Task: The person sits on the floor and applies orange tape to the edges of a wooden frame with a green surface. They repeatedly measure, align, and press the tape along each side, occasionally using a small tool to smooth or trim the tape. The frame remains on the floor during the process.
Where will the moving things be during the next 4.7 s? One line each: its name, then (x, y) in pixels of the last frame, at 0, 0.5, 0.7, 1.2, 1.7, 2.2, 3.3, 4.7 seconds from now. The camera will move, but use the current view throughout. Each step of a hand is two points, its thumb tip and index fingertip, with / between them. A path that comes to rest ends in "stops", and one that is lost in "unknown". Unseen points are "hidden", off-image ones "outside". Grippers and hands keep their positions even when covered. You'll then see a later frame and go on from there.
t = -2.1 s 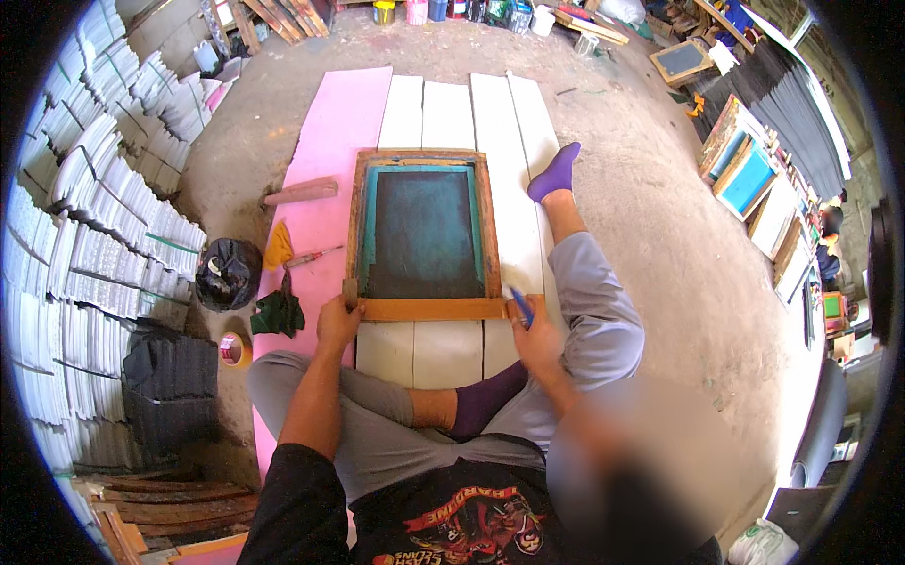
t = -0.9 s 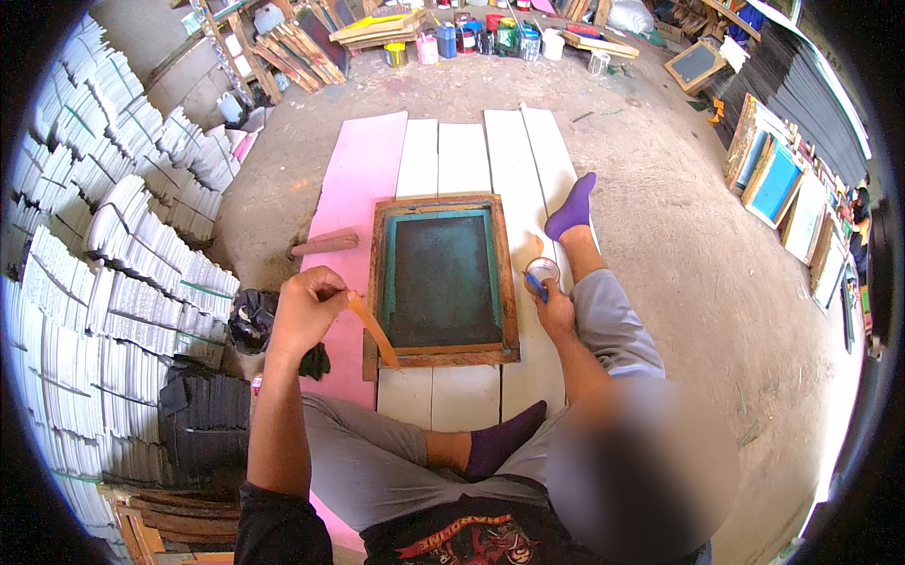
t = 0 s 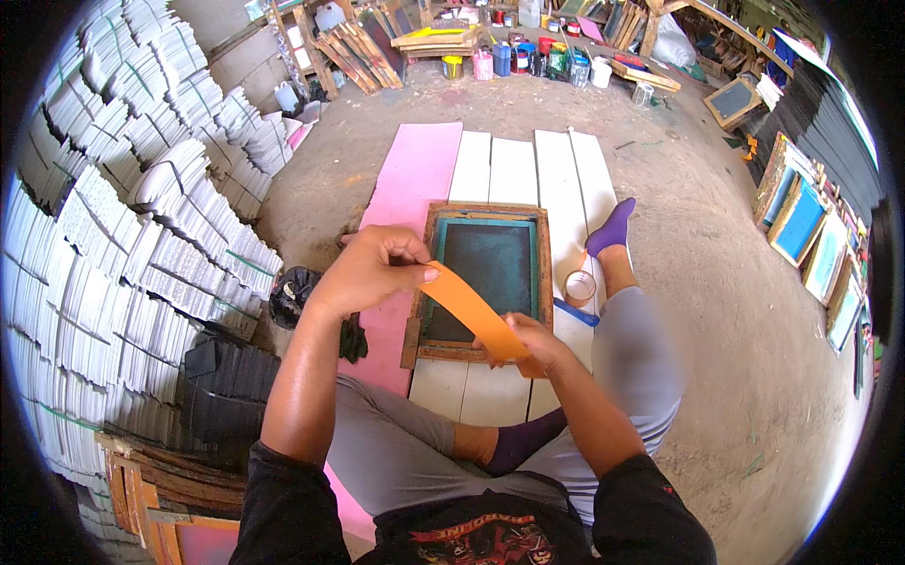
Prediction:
strip of orange tape: (479, 316) (460, 311) (467, 307) (480, 320) (477, 337) (478, 346) (479, 361) (479, 360)
left hand: (433, 274)/(426, 271) (392, 266)/(387, 267) (391, 276)/(385, 278) (404, 308)/(399, 311) (411, 331)/(407, 331) (413, 337)/(405, 330) (415, 354)/(415, 348) (416, 353)/(415, 348)
right hand: (497, 328)/(478, 330) (530, 356)/(528, 354) (547, 340)/(547, 338) (559, 328)/(559, 328) (548, 337)/(552, 327) (550, 351)/(550, 348) (547, 362)/(544, 359) (550, 365)/(548, 361)

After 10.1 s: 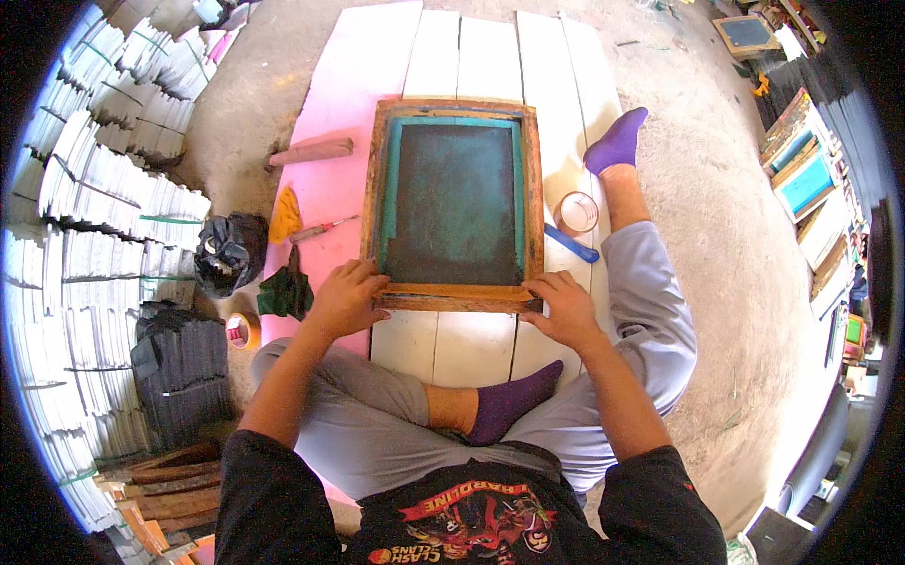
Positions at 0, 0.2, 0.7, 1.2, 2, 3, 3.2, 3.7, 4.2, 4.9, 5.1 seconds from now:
left hand: (385, 306)/(386, 278) (397, 305)/(402, 278) (387, 303)/(389, 286) (390, 289)/(387, 283) (390, 297)/(388, 283) (420, 307)/(415, 295) (440, 309)/(440, 297) (404, 292)/(408, 289) (401, 298)/(402, 286) (384, 290)/(384, 284) (381, 290)/(384, 284)
right hand: (528, 312)/(530, 284) (526, 315)/(522, 284) (528, 312)/(516, 278) (527, 305)/(517, 276) (523, 307)/(527, 291) (502, 307)/(504, 294) (483, 303)/(481, 292) (511, 301)/(512, 291) (516, 307)/(514, 288) (537, 293)/(531, 287) (536, 295)/(532, 288)

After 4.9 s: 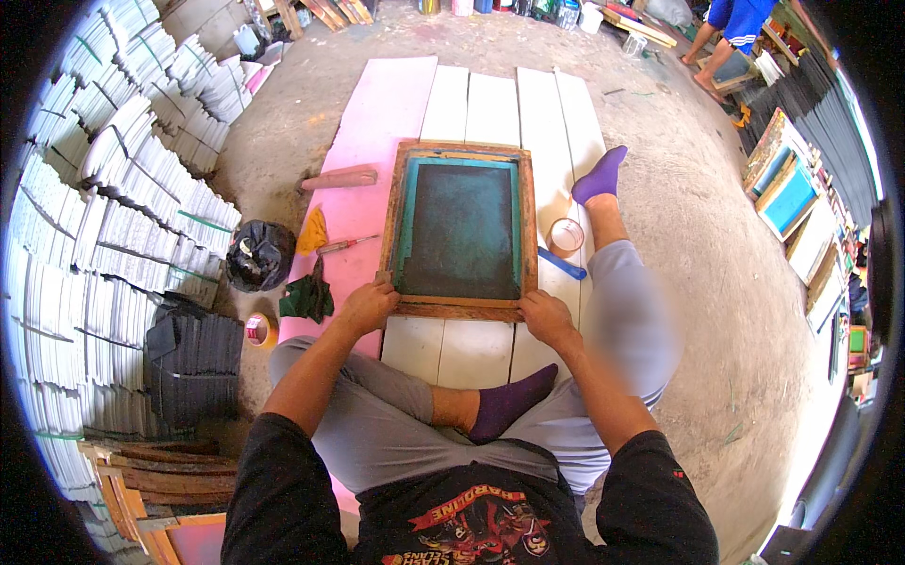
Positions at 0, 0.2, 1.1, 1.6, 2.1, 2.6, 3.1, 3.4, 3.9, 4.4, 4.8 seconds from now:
left hand: (389, 309)/(389, 304) (386, 310)/(388, 304) (392, 319)/(391, 315) (393, 322)/(392, 317) (388, 324)/(386, 320) (387, 338)/(386, 326) (395, 329)/(397, 318) (412, 308)/(399, 298) (469, 313)/(451, 278) (466, 320)/(450, 279) (450, 321)/(425, 274)
right hand: (526, 311)/(521, 306) (525, 313)/(522, 307) (525, 322)/(521, 315) (523, 333)/(519, 323) (531, 351)/(524, 318) (532, 355)/(524, 322) (534, 354)/(525, 322) (530, 338)/(526, 323) (475, 322)/(487, 277) (475, 320)/(487, 272) (469, 322)/(488, 270)

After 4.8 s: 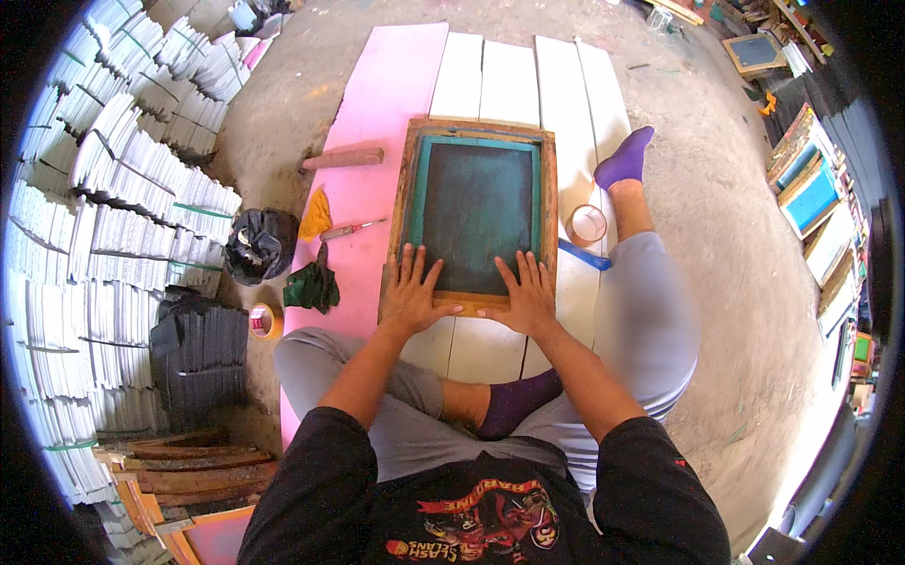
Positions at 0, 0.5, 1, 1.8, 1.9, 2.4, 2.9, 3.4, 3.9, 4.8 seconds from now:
left hand: (462, 308)/(436, 258) (437, 306)/(414, 253) (417, 312)/(417, 288) (410, 311)/(408, 289) (404, 311)/(402, 290) (404, 305)/(394, 289) (402, 298)/(376, 284) (401, 294)/(380, 279) stops
right hand: (481, 310)/(503, 255) (461, 309)/(482, 255) (484, 328)/(494, 288) (484, 326)/(490, 295) (484, 327)/(489, 295) (496, 323)/(510, 303) (527, 306)/(553, 293) (542, 299)/(554, 291) (546, 293)/(559, 279) (532, 317)/(534, 312)

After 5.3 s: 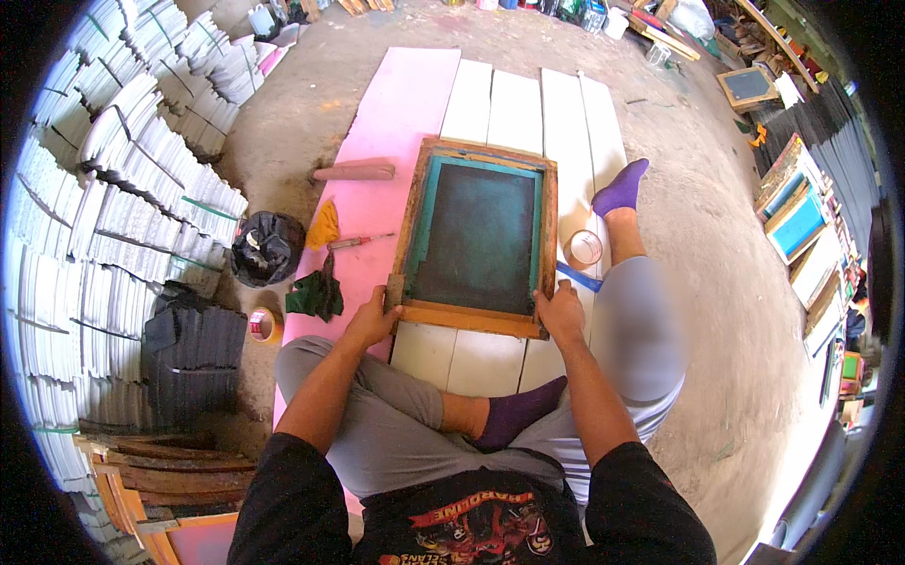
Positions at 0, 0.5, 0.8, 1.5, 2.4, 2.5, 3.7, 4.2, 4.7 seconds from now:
wooden frame with green screen: (477, 233) (463, 226) (460, 225) (462, 268) (463, 264) (463, 264) (462, 257) stops
strip of orange tape: (465, 319) (426, 300) (430, 302) (361, 273) (374, 251) (375, 251) (373, 236) (378, 232) (372, 238)
roll of orange-brown tape: (583, 249) (583, 249) (583, 249) (583, 249) (583, 249) (583, 249) (580, 242) (589, 243) (614, 299)
left hand: (399, 308)/(383, 287) (359, 276)/(338, 276) (406, 287)/(403, 300) (354, 249)/(359, 248) (370, 249)/(362, 233) (369, 250)/(361, 233) (366, 287)/(357, 260) (381, 249)/(370, 240) (540, 278)/(569, 289)
right hand: (535, 295)/(555, 292) (534, 281)/(529, 266) (529, 267)/(520, 257) (467, 348)/(468, 330) (549, 294)/(567, 281) (550, 294)/(567, 281) (568, 247)/(583, 247) (594, 239)/(598, 244) (628, 266)/(622, 278)

